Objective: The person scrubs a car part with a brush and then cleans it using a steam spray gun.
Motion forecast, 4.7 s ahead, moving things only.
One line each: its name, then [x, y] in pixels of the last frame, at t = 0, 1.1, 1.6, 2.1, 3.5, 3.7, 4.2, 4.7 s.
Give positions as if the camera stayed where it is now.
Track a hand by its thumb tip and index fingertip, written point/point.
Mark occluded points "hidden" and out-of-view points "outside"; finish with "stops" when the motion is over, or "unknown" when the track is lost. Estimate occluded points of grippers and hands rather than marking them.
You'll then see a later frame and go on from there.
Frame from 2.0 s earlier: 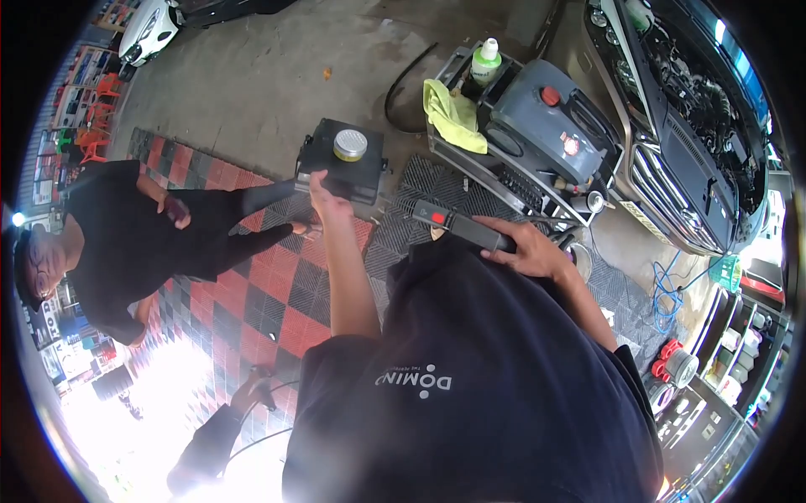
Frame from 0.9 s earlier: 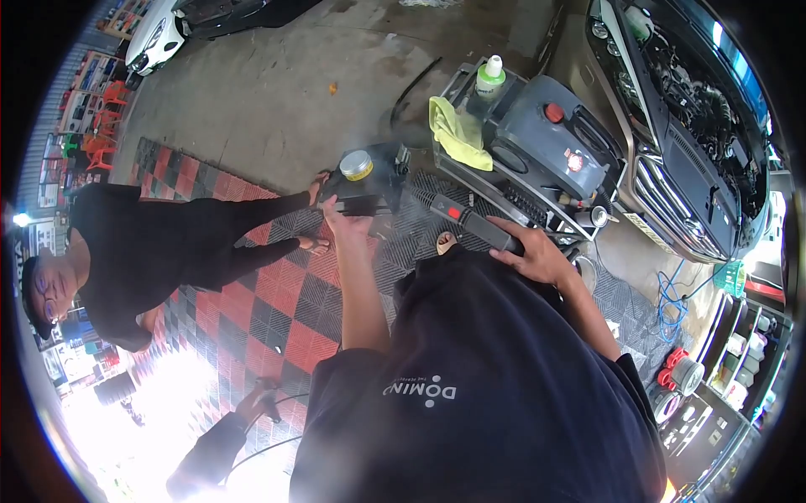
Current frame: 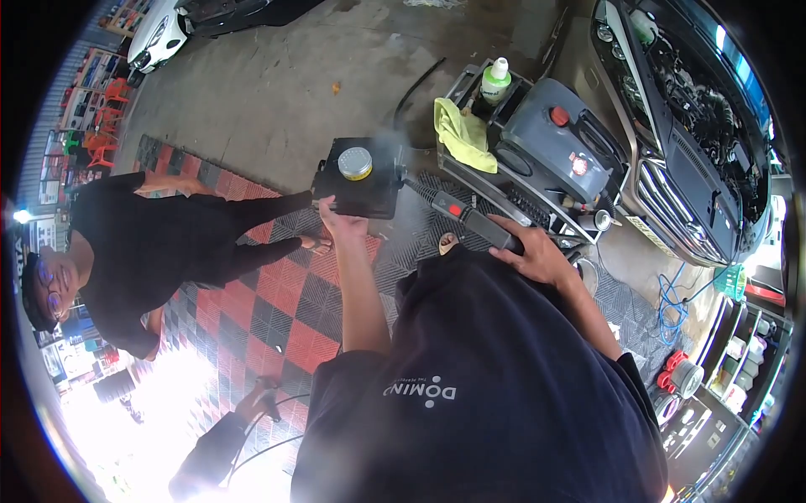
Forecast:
steam spray gun with red button: [476, 221] [481, 223] [486, 204] hidden [484, 224] [489, 210] [495, 201] [506, 203]
left hand: [331, 195]/[339, 180] [330, 193]/[336, 176] [334, 193]/[340, 177] [329, 199]/[337, 184] [333, 200]/[339, 183] [333, 198]/[338, 179] [330, 200]/[335, 181] [318, 208]/[325, 181]
right hand: [495, 253]/[493, 216] [502, 254]/[499, 216] [502, 235]/[503, 201] unknown

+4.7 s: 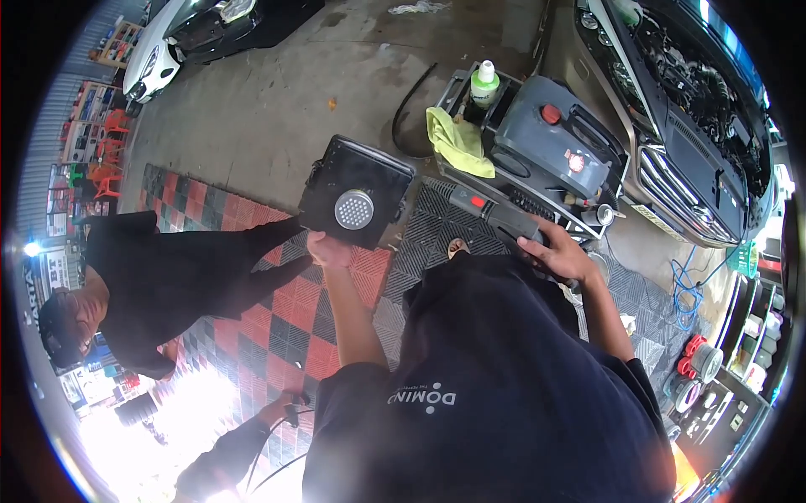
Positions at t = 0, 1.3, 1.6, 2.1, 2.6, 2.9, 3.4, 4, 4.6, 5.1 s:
black plastic air filter housing: [358, 192] [371, 197] [373, 198] [378, 202] [382, 206] [381, 207] [382, 212] [386, 205] [373, 211] [365, 204]
left hand: [319, 232]/[323, 205] [332, 232]/[331, 203] [335, 233]/[335, 203] [341, 233]/[341, 206] [351, 230]/[348, 207] [352, 237]/[342, 199] [354, 237]/[347, 202] [362, 225]/[359, 204] [364, 227]/[357, 208] [376, 236]/[358, 224]
right hand: [520, 241]/[519, 222] [531, 245]/[528, 218] [530, 242]/[527, 217] [528, 240]/[525, 215] [521, 242]/[521, 209] [520, 242]/[522, 210] [513, 247]/[512, 212] [522, 250]/[525, 218] [507, 246]/[511, 209] [507, 236]/[508, 207]

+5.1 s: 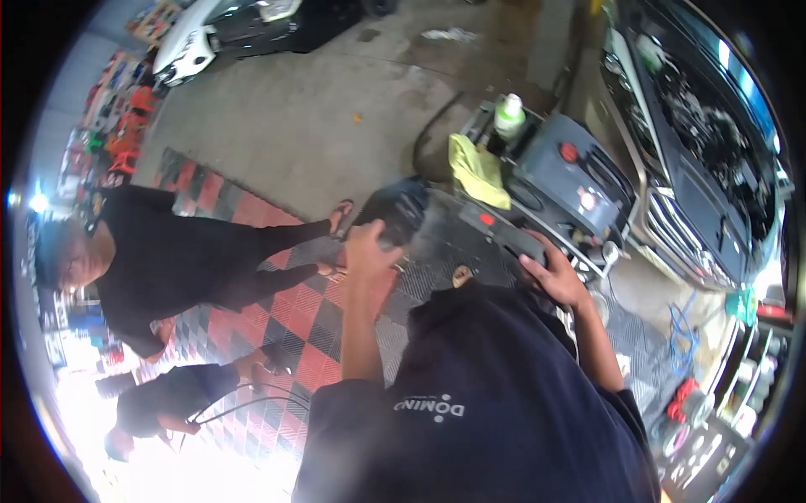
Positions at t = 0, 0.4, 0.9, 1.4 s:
left hand: [396, 246]/[381, 232] [396, 250]/[389, 244] [397, 257]/[393, 253] [399, 258]/[387, 251]
right hand: [521, 258]/[524, 233] [523, 254]/[530, 234] [518, 251]/[525, 235] [506, 268]/[520, 235]

